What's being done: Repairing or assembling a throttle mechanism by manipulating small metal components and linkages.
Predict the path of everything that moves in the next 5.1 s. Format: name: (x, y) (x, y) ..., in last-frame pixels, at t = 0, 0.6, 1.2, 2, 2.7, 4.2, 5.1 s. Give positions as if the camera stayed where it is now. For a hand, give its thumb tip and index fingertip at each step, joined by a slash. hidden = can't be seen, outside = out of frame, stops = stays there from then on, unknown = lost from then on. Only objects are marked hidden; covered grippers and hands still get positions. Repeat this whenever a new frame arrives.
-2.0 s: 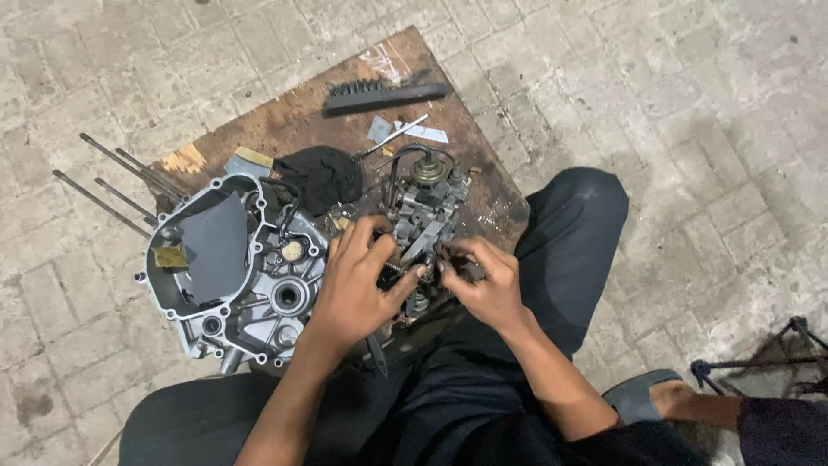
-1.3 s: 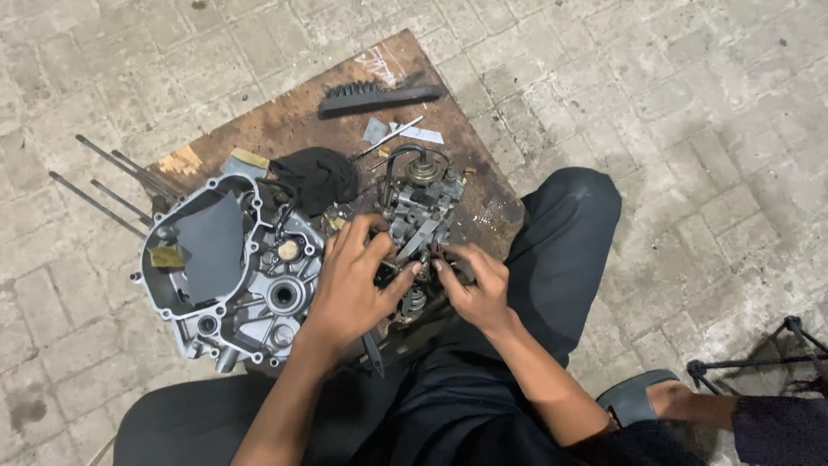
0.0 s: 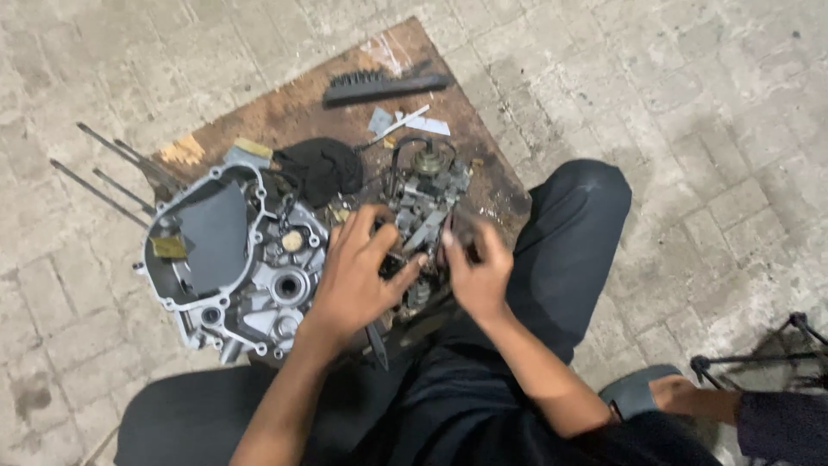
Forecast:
metal carburetor with throttle linkage: (418, 220) (424, 237) (415, 242) (420, 237) (421, 241) (428, 229) (416, 220)
small folded reddish-brown sandpaper: (445, 238) (441, 265) (436, 265) (433, 240) (435, 238) (443, 248) (439, 256)
left hand: (424, 261)/(393, 258) (427, 253)/(392, 258) (423, 247)/(390, 245) (422, 243)/(389, 238) (425, 247)/(392, 242) (425, 227)/(391, 249) (414, 237)/(392, 247)
right hand: (446, 233)/(454, 215) (439, 257)/(445, 257) (440, 260)/(446, 259) (444, 226)/(445, 232) (443, 223)/(446, 230) (437, 240)/(443, 218) (448, 242)/(453, 236)

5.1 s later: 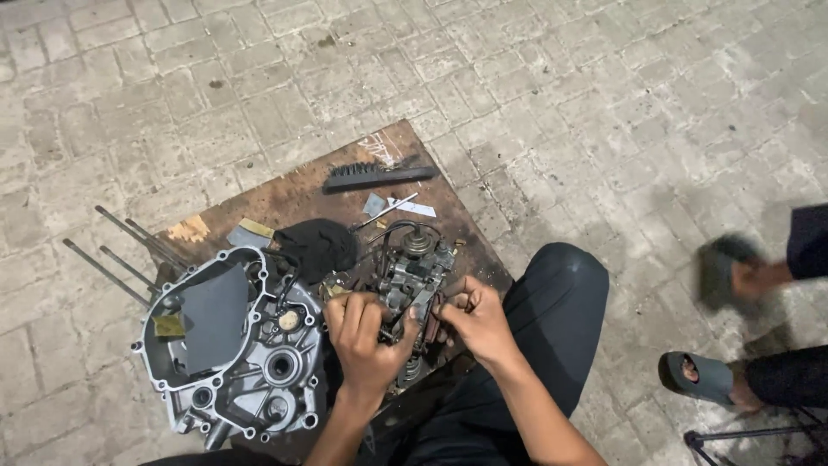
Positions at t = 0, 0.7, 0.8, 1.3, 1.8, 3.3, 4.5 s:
left hand: (410, 309)/(389, 319) (412, 315)/(388, 326) (413, 315)/(390, 325) (412, 317)/(388, 331) (413, 314)/(389, 327) (415, 314)/(389, 329) (419, 315)/(390, 336)
right hand: (442, 310)/(447, 304) (438, 305)/(442, 301) (443, 301)/(449, 298) (442, 298)/(449, 301) (444, 303)/(450, 304) (441, 313)/(447, 312) (447, 294)/(451, 300)

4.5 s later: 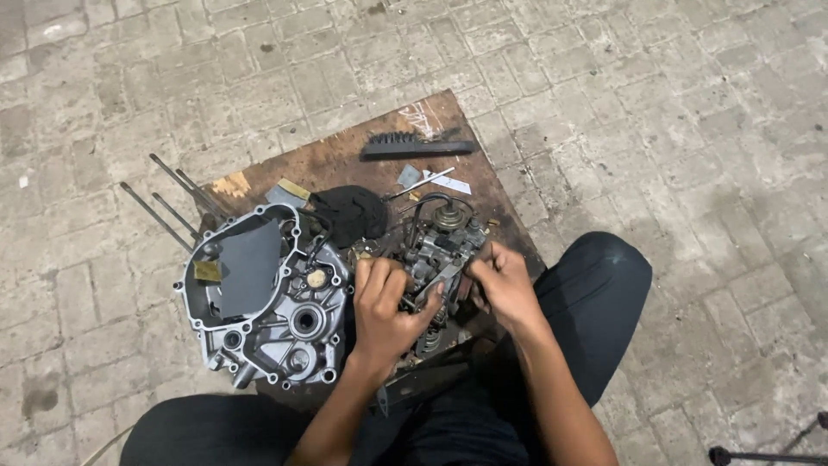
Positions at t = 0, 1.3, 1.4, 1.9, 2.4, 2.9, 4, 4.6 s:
small folded reddish-brown sandpaper: (466, 283) (471, 303) (463, 305) (462, 311) (456, 318) (452, 322) (454, 312) (455, 311)
right hand: (470, 267)/(474, 274) (471, 287)/(473, 280) (463, 291)/(466, 281) (462, 296)/(463, 294) (468, 310)/(467, 299) (464, 311)/(463, 306) (466, 288)/(471, 292) (465, 286)/(467, 284)

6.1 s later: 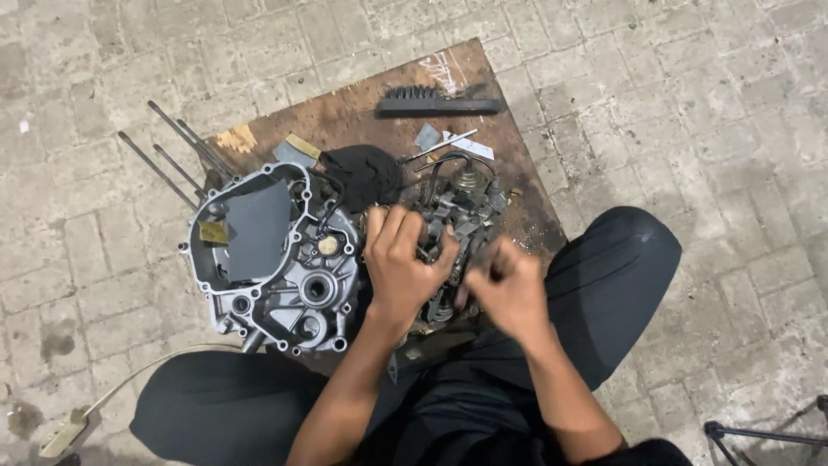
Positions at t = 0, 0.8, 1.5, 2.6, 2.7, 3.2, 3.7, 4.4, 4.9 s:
small folded reddish-brown sandpaper: (464, 290) (462, 285) (461, 278) (463, 279) (463, 292) (469, 269) (493, 285) (505, 262) (490, 272)
right hand: (462, 276)/(467, 268) (473, 268)/(473, 265) (472, 260)/(471, 257) (477, 262)/(476, 260) (473, 273)/(474, 271) (481, 250)/(484, 250) (484, 269)/(492, 264) (497, 263)/(496, 261) (487, 266)/(488, 269)

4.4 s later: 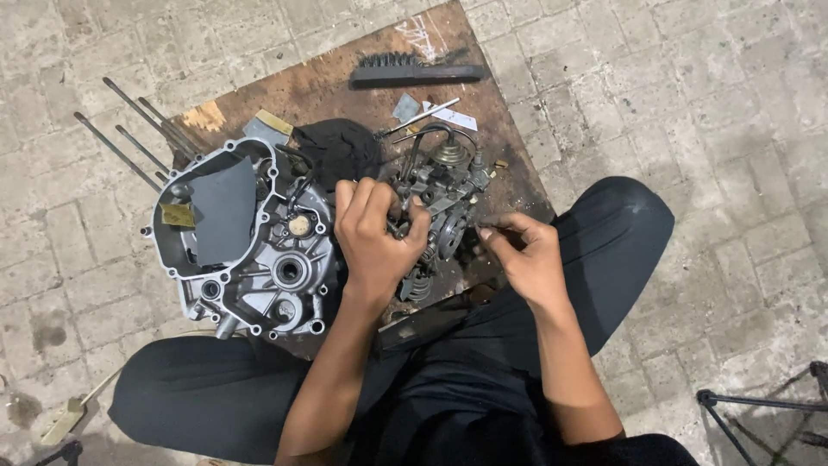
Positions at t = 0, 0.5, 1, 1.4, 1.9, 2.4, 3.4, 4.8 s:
small folded reddish-brown sandpaper: (489, 233) (474, 244) (479, 245) (470, 245) (464, 248) (461, 246) (481, 241) (472, 242)
right hand: (481, 234)/(480, 233) (471, 238)/(471, 241) (475, 234)/(478, 240) (472, 243)/(471, 243) (468, 244)/(459, 251) (471, 240)/(455, 248) (472, 240)/(473, 241) (471, 241)/(465, 239)

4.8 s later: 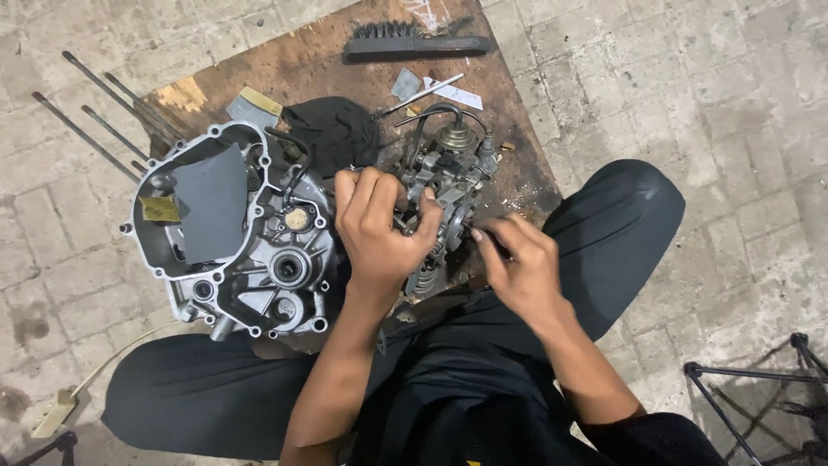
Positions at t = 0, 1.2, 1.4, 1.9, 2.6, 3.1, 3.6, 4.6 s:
small folded reddish-brown sandpaper: (479, 230) (478, 220) (480, 222) (479, 221) (496, 217) stops
right hand: (478, 229)/(472, 228) (476, 218)/(473, 228) (478, 220)/(477, 229) (472, 223)/(474, 226) (483, 219)/(484, 224) (494, 213)/(493, 217) (483, 217)/(482, 218) (476, 220)/(478, 218)

